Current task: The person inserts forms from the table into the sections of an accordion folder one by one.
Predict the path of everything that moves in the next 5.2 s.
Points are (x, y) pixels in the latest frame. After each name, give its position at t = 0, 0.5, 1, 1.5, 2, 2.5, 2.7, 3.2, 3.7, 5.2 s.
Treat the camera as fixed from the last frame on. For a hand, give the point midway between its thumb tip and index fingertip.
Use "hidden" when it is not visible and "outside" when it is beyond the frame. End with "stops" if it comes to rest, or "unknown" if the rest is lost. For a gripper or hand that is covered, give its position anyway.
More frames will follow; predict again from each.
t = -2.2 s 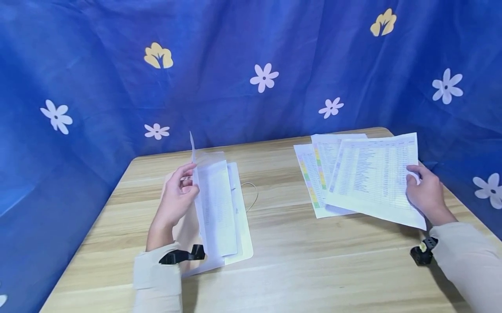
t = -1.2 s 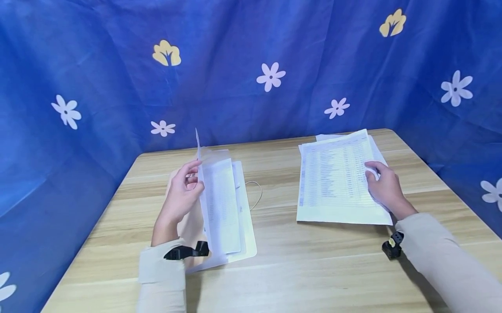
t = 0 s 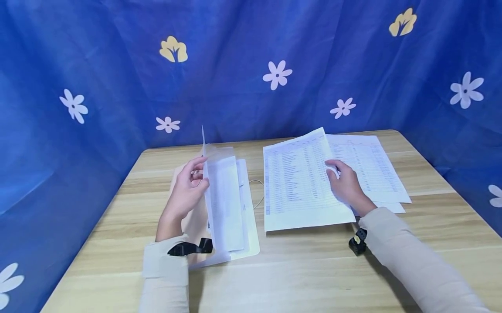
printed form with grey column: (302, 183) (293, 184) (285, 185) (281, 186) (276, 187) (273, 188) (272, 188) (268, 188) (262, 187) (246, 191)
right hand: (314, 165) (306, 166) (299, 166) (294, 167) (290, 168) (287, 168) (286, 168) (281, 167) (275, 166) (252, 171)

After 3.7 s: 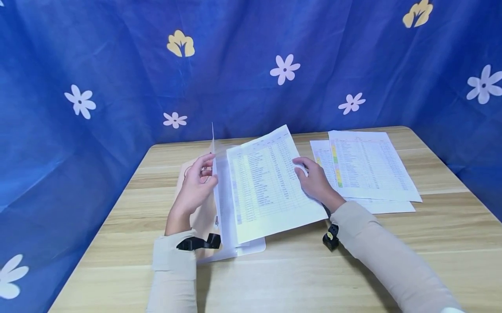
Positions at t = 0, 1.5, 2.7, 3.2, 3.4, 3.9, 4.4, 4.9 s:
printed form with grey column: (268, 184) (251, 188) (239, 195) (238, 197) (236, 201) (234, 201) stops
right hand: (281, 163) (258, 168) (239, 175) (234, 179) (231, 180) (228, 182) (223, 185) (254, 175)

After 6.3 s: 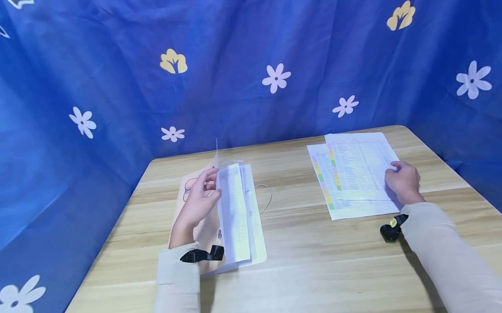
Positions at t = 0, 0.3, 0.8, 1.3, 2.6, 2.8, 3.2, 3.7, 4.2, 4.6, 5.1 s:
printed form with colorful column: (369, 165) (369, 165) (367, 165) (364, 168) (346, 165) (335, 165) (312, 170) (285, 177) (270, 185) (261, 190) (251, 191)
right hand: (380, 167) (387, 171) (385, 170) (384, 172) (369, 167) (358, 168) (334, 170) (306, 174) (292, 179) (279, 181) (266, 184)

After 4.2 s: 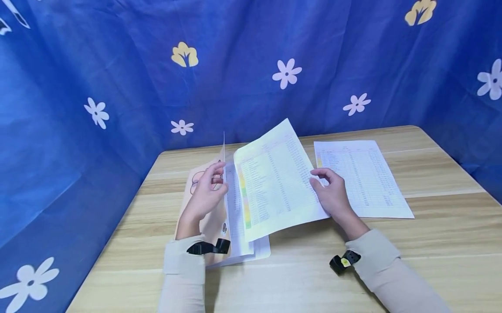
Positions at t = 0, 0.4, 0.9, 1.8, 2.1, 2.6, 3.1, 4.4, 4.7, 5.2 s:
printed form with colorful column: (276, 182) (267, 186) (258, 187) (251, 189) (248, 189) (249, 190) (248, 190) (243, 192) (240, 192) (236, 193)
right hand: (298, 176) (286, 178) (273, 181) (257, 187) (252, 189) (252, 191) (248, 192) (237, 195) (232, 196) (225, 198)

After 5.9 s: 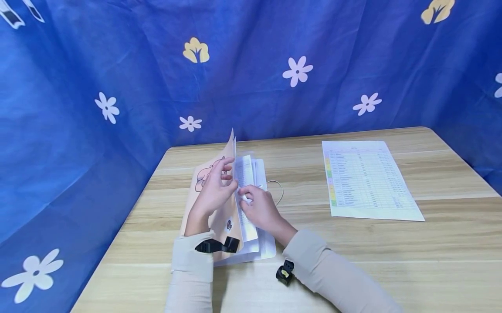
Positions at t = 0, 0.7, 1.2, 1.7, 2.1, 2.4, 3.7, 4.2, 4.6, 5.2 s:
right hand: (226, 197) (222, 197) (223, 198) (227, 197) (260, 185) (284, 181) (387, 175) (394, 181) (394, 181) (381, 175)

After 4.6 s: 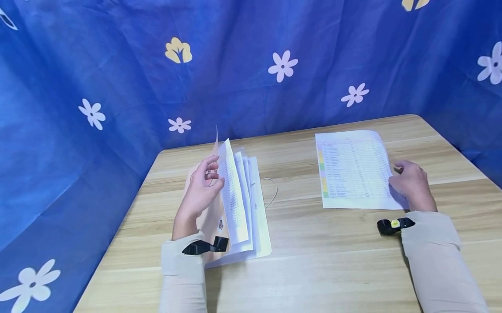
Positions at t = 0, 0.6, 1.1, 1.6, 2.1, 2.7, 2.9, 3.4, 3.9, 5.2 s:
printed form with colorful column: (358, 170) (356, 169) (346, 162) (340, 159) (328, 160) (305, 174) (300, 178) (295, 181) (292, 184) (282, 186)
right hand: (384, 171) (371, 165) (363, 159) (359, 147) (344, 146) (319, 155) (313, 158) (308, 161) (303, 163) (292, 166)

